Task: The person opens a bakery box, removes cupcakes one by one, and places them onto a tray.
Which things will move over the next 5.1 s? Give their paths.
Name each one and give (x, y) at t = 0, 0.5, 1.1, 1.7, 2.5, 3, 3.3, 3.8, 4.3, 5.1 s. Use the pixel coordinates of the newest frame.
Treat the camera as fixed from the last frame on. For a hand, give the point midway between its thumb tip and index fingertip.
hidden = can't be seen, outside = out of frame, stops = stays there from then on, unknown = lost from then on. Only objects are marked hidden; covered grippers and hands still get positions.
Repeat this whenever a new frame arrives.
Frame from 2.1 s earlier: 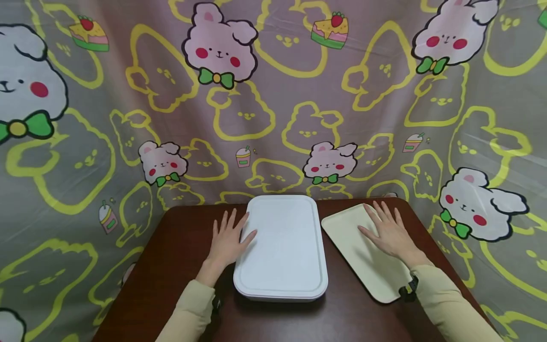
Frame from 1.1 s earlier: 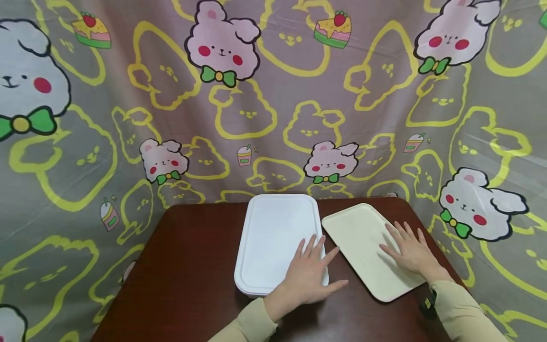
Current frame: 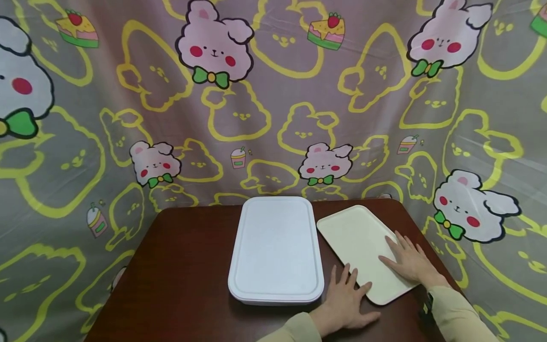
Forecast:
left hand: (379, 302) (379, 296) (378, 284) (375, 277) (376, 268) (272, 222) (241, 221) (234, 227) (240, 234) (237, 234)
right hand: (384, 249) (386, 249) (391, 253) (393, 257) (386, 237) (367, 226) (350, 222) (329, 228) (316, 232) (311, 228)

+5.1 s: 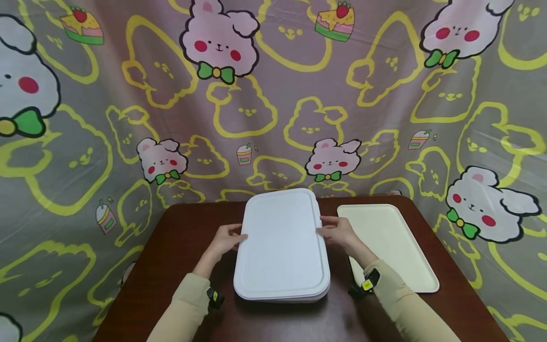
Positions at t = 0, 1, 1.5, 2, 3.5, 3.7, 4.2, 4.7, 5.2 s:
white box lid: (281, 241) (257, 238) (242, 236) (233, 231) (198, 243) (198, 246) (200, 256) stops
left hand: (243, 231) (217, 228) (212, 229) (205, 227) (172, 245) (175, 249) (179, 256) (182, 257) (211, 246)
right hand: (318, 226) (294, 221) (273, 222) (256, 230) (222, 252) (222, 253) (226, 268) (226, 263) (245, 220)

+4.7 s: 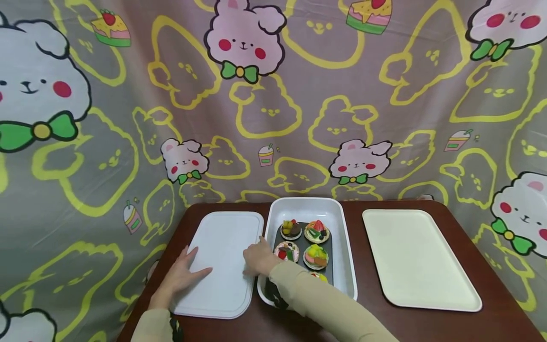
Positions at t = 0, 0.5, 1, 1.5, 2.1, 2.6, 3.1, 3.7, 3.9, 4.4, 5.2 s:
cream cupcake with strawberry and dark berries: (317, 232) (317, 232) (317, 232) (315, 230) (315, 230) (315, 230) (314, 222) (322, 219) (323, 218) (330, 213) (359, 212)
left hand: (202, 258) (232, 250) (268, 267) (278, 277) stops
right hand: (246, 267) (266, 225) (305, 224) (312, 232) (314, 236) (315, 237) (312, 228) (319, 224) (320, 222) (327, 214) (359, 212)

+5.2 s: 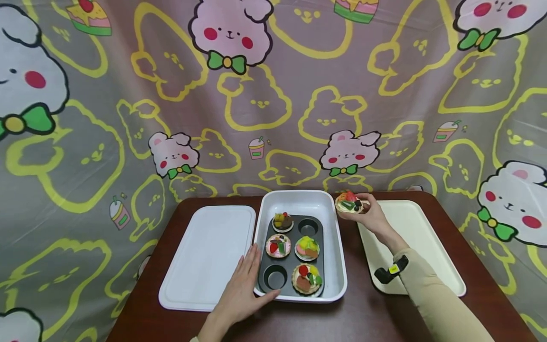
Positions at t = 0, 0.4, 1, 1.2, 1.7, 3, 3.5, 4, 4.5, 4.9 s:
cream cupcake with strawberry and dark berries: (350, 204) (366, 207) (400, 209) stops
right hand: (350, 204) (368, 208) (401, 209) (406, 209) (410, 210) (411, 209) (377, 215) (333, 231) (310, 245) (305, 247)

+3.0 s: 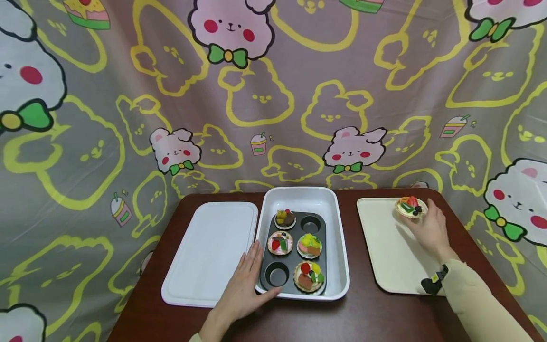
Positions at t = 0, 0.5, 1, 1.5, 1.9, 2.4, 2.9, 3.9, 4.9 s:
cupcake with yellow-green and pink topping: (309, 245) (309, 245) (309, 245) (309, 245) (309, 246) (309, 246) (309, 245) (311, 237) (316, 224)
right hand: (416, 207) (381, 213) (335, 229) (312, 243) (308, 245) (308, 248) (308, 248) (309, 240) (315, 224)

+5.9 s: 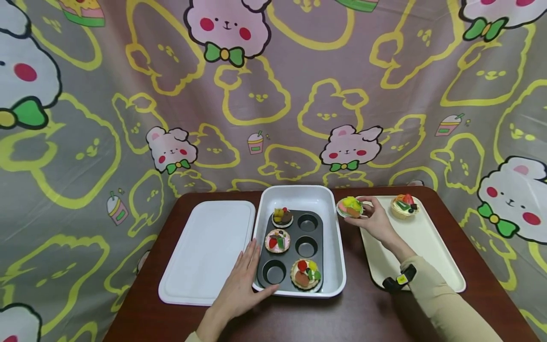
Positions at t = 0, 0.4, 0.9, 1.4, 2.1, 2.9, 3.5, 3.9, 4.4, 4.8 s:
cupcake with yellow-green and pink topping: (350, 208) (361, 205) (367, 204) stops
right hand: (352, 208) (363, 206) (369, 206) (369, 210) (372, 207) (325, 243) (303, 271) stops

